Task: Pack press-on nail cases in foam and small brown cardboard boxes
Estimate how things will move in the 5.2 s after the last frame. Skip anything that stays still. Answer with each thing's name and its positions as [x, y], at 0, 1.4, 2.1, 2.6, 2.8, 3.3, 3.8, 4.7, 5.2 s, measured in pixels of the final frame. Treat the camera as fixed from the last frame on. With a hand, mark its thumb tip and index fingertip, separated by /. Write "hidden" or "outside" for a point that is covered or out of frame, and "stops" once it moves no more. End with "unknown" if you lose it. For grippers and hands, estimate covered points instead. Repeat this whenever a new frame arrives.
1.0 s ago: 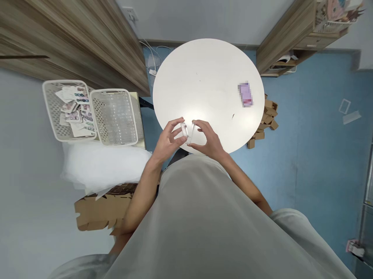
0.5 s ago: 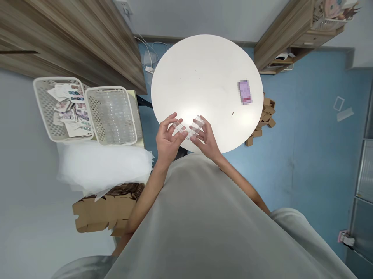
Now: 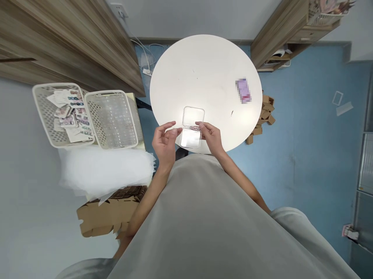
clear plastic nail case: [192, 128] [204, 131] [210, 135] [196, 134] [188, 130] [183, 126] stops
press-on nail card: hidden hidden hidden hidden hidden hidden [66, 127] [160, 141] [185, 141]
left hand: [177, 131]/[173, 126] [211, 136]/[204, 128] [207, 133]/[202, 134] [193, 132]/[190, 134] [181, 133]/[179, 133] [107, 143]/[107, 141] [98, 133]/[82, 127] [161, 147]/[158, 128] [185, 148]/[178, 134]
right hand: [199, 122]/[193, 124] [202, 128]/[201, 136] [216, 131]/[215, 137] [200, 131]/[201, 134] [189, 126]/[192, 130] [184, 123]/[187, 126] [183, 133]/[188, 133] [161, 132]/[167, 136] [186, 136]/[191, 139]

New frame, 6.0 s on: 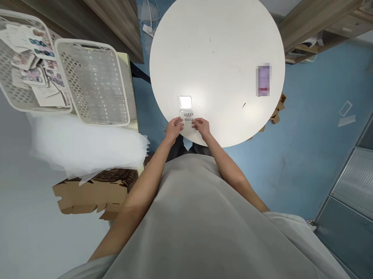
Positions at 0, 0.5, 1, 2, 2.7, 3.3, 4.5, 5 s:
clear plastic nail case: [186, 109] [186, 109] [185, 110] [196, 126] [201, 124] [198, 120] [192, 122] [185, 117]
press-on nail card: [188, 117] [188, 118] [186, 116] [195, 132] [200, 125] [198, 119] [192, 123] [185, 117]
left hand: [183, 124]/[182, 116] [179, 124]/[177, 116] [179, 120]/[177, 111] [191, 124]/[191, 120] [197, 121]/[193, 109] [194, 125]/[189, 116] [190, 128]/[187, 125] [171, 129]/[171, 127]
right hand: [190, 117]/[193, 121] [191, 118]/[192, 121] [191, 118]/[193, 118] [200, 129]/[201, 125] [206, 126]/[206, 115] [200, 126]/[200, 126] [195, 128]/[196, 131] [186, 120]/[189, 126]

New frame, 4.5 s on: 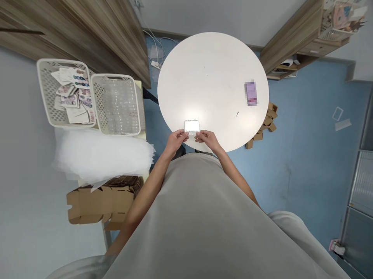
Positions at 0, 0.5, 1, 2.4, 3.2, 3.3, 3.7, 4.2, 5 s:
clear plastic nail case: [192, 128] [186, 125] [176, 104] [178, 103] [178, 103] [178, 103] [178, 103] [179, 102] [200, 127]
press-on nail card: [192, 129] [186, 125] [176, 104] [178, 103] [178, 103] [178, 103] [178, 103] [180, 103] [201, 127]
white foam sheet: hidden hidden [91, 153] [85, 158] [204, 118] [206, 117] [208, 114] stops
left hand: [190, 132]/[188, 131] [174, 135]/[174, 134] [155, 142]/[156, 144] [108, 149]/[116, 148] [200, 130]/[208, 121] [198, 130]/[205, 122] [196, 132]/[199, 127] [188, 111]/[180, 99] [197, 133]/[202, 121]
right hand: [194, 131]/[196, 136] [187, 128]/[190, 132] [178, 106]/[179, 108] [176, 131]/[177, 132] [217, 122]/[211, 122] [217, 124]/[211, 124] [213, 126]/[211, 128] [213, 133]/[216, 136] [215, 135]/[215, 137]

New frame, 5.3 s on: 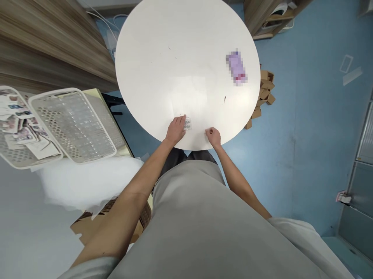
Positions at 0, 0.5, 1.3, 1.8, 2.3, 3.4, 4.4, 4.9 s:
white foam sheet: [190, 109] [190, 108] [180, 107] [181, 108] [183, 108] [181, 116] [180, 110] [181, 109]
left hand: [184, 130]/[186, 115] [185, 130]/[187, 117] [178, 127]/[179, 127] [177, 126]/[178, 126] unknown
right hand: [207, 129]/[208, 133] [204, 128]/[203, 131] [182, 133]/[181, 132] [185, 123]/[189, 123] [186, 122]/[191, 125] [194, 138]/[183, 128] [186, 126]/[188, 127] [185, 121]/[185, 117]

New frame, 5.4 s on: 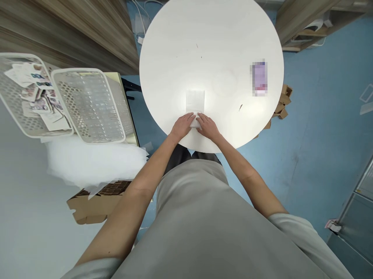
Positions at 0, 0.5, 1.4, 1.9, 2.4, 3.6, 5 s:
white foam sheet: [195, 109] [196, 113] [194, 111] [195, 113] [178, 106] [165, 86] [165, 86]
brown cardboard box blank: [96, 207] [96, 207] [96, 207] [96, 207] [96, 207] [96, 207] [104, 216]
left hand: [190, 128]/[197, 116] [193, 124]/[194, 120] [197, 122]/[197, 113] [194, 121]/[192, 114] [172, 102]/[172, 104] [149, 132]/[151, 127] [132, 204]/[128, 201]
right hand: [199, 128]/[194, 119] [200, 124]/[198, 121] [199, 117]/[203, 120] [195, 112]/[196, 113] [179, 103]/[181, 104] [176, 118]/[178, 116] [162, 210]/[164, 202]

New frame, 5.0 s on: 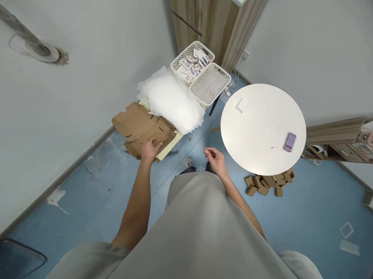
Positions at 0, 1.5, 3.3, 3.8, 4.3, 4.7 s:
brown cardboard box blank: [142, 130] [252, 103] [251, 132] stops
left hand: [161, 142]/[158, 139] [230, 138]/[243, 132] [233, 146]/[239, 137] [235, 141]/[237, 128] [236, 139]/[238, 136] [236, 138]/[233, 130]
right hand: [206, 150]/[204, 150] [264, 139]/[256, 133] unknown

